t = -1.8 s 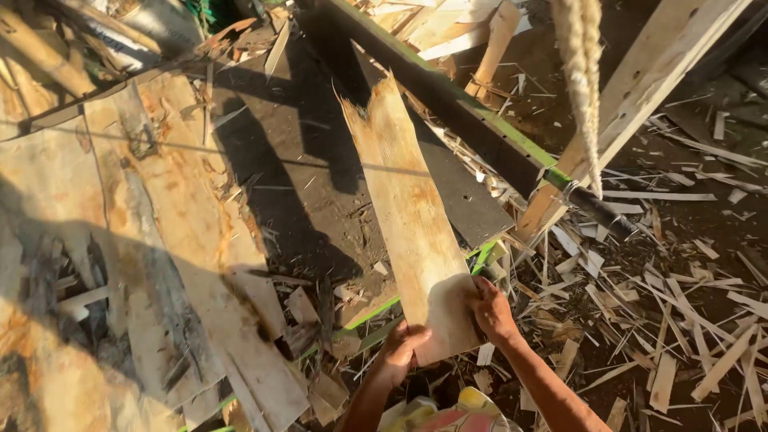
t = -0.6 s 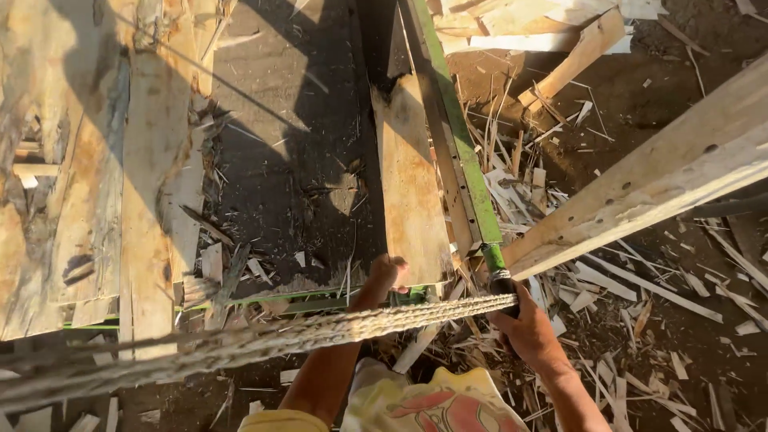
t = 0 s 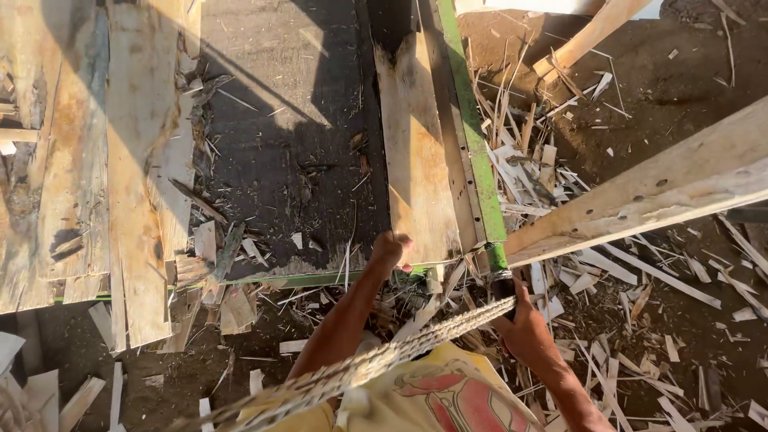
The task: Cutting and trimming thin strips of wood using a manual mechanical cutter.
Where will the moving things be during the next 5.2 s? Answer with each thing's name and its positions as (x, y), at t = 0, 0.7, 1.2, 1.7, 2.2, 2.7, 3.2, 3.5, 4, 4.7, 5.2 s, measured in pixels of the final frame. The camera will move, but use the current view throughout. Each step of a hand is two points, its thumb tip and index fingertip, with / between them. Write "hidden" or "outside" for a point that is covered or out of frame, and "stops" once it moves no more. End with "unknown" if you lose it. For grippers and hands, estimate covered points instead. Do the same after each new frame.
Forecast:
pale wood veneer sheet: (418, 156) (401, 157) (384, 169) (380, 125) (404, 175) (414, 160) (415, 158) (416, 159) (417, 151) (419, 164) (422, 166)
green cutter blade lever with black handle: (473, 144) (456, 148) (459, 136) (471, 142) (478, 150) (472, 150) (468, 159) (467, 157) (458, 163) (472, 153) (470, 154)
left hand: (409, 238)/(408, 240) (393, 255)/(388, 254) (421, 256)/(387, 224) (373, 238)/(366, 217) (387, 243)/(374, 230) (400, 230)/(388, 211) (401, 229)/(393, 210) (400, 232)/(391, 212) (403, 230)/(394, 208) (408, 242)/(398, 226) (412, 248)/(400, 228)
right hand: (491, 313)/(505, 278) (485, 324)/(492, 297) (487, 325)/(492, 299) (489, 323)/(498, 301) (497, 319)/(510, 293) (498, 327)/(508, 297) (497, 335)/(506, 296) (497, 328)/(510, 294) (475, 325)/(480, 302) (487, 322)/(502, 307) (487, 328)/(496, 307)

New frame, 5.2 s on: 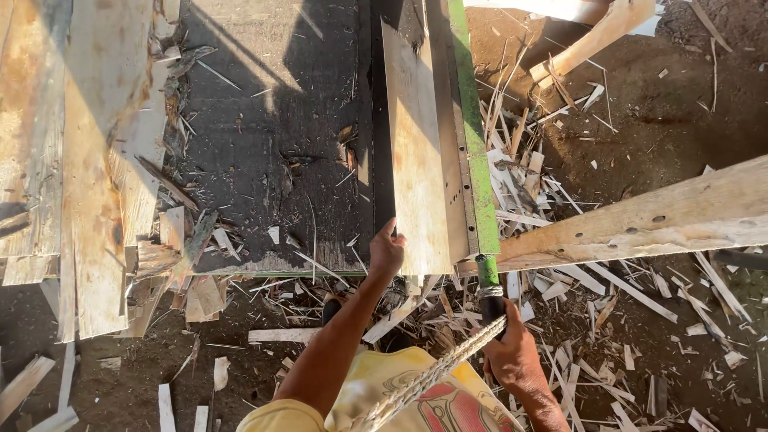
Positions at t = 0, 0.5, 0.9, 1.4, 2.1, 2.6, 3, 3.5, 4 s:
pale wood veneer sheet: (419, 154) (404, 155) (350, 206) (333, 267) (330, 246) (324, 208) (302, 198) (306, 191) (305, 183)
green cutter blade lever with black handle: (474, 146) (471, 145) (474, 155) (474, 155) (474, 155) (480, 163) (468, 162) (493, 160) (457, 151)
left hand: (402, 238)/(391, 217) (378, 229)/(376, 212) (282, 280)/(285, 272) (248, 336)/(260, 314) (304, 267)/(323, 267) (307, 222)/(300, 216) (299, 214)/(288, 213) (297, 209)/(283, 207) (297, 208)/(284, 207)
right hand: (477, 328)/(486, 307) (486, 326)/(485, 299) (465, 325)/(471, 300) (370, 269)/(363, 264) (363, 271)/(356, 271) (513, 342)/(505, 297) (487, 330)/(493, 300) (560, 385)/(546, 306) (456, 324)/(471, 305)

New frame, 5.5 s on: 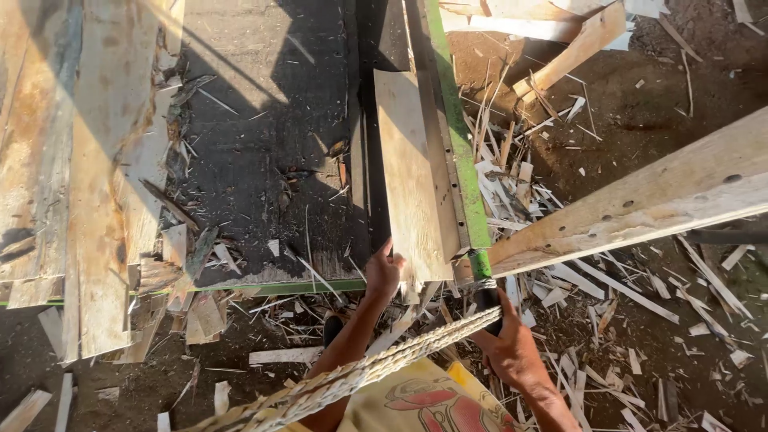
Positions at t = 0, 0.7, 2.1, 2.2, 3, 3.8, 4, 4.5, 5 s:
pale wood veneer sheet: (412, 178) (410, 166) (409, 163) (409, 165) (405, 166) (405, 181) (408, 176) (395, 174) (388, 173)
green cutter blade lever with black handle: (456, 150) (447, 155) (449, 163) (448, 165) (441, 163) (451, 180) (458, 159) stops
left hand: (402, 259)/(388, 237) (410, 247)/(398, 223) (408, 240)/(400, 210) (407, 242)/(399, 212) (400, 241)/(393, 209) (401, 250)/(388, 217) (407, 256)/(391, 231) (400, 256)/(385, 241) (392, 255)/(386, 251)
right hand: (471, 325)/(485, 294) (462, 330)/(483, 293) (467, 323)/(480, 289) (466, 326)/(480, 292) (466, 318)/(473, 288) (485, 320)/(472, 298) (468, 300)/(459, 299) (439, 293)/(436, 296) (449, 303)/(444, 302)

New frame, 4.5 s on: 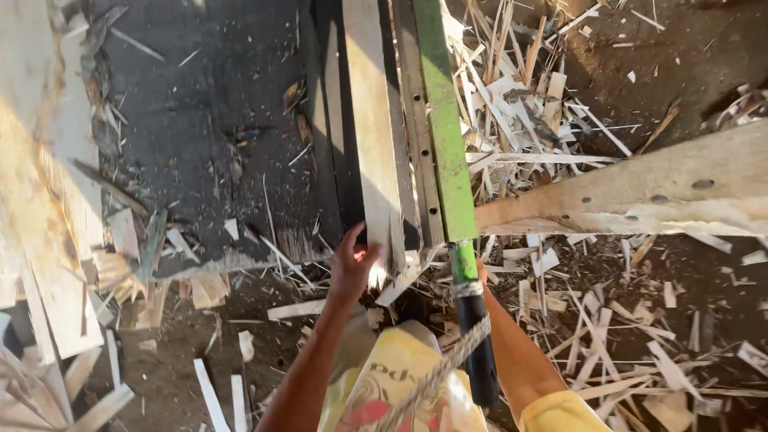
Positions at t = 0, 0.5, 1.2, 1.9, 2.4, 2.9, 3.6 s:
pale wood veneer sheet: (373, 132) (366, 130) (345, 135) (294, 149) (294, 149) (291, 145) (242, 204)
green cutter blade lever with black handle: (444, 138) (444, 138) (444, 138) (444, 138) (444, 138) (444, 138) (428, 133)
narrow pale veneer strip: hidden hidden hidden (126, 124) (43, 195) stops
left hand: (378, 245)/(363, 223) (370, 242)/(365, 234) (359, 249)/(326, 223) (268, 144)/(280, 122) (325, 187)/(300, 174) (327, 200)/(324, 199) (285, 191)/(288, 191)
right hand: (438, 261)/(436, 261) (453, 263)/(448, 261) (486, 259)/(480, 256) (373, 265)/(358, 245) (456, 263)/(451, 247) (365, 272)/(366, 265) (478, 353)/(471, 282)

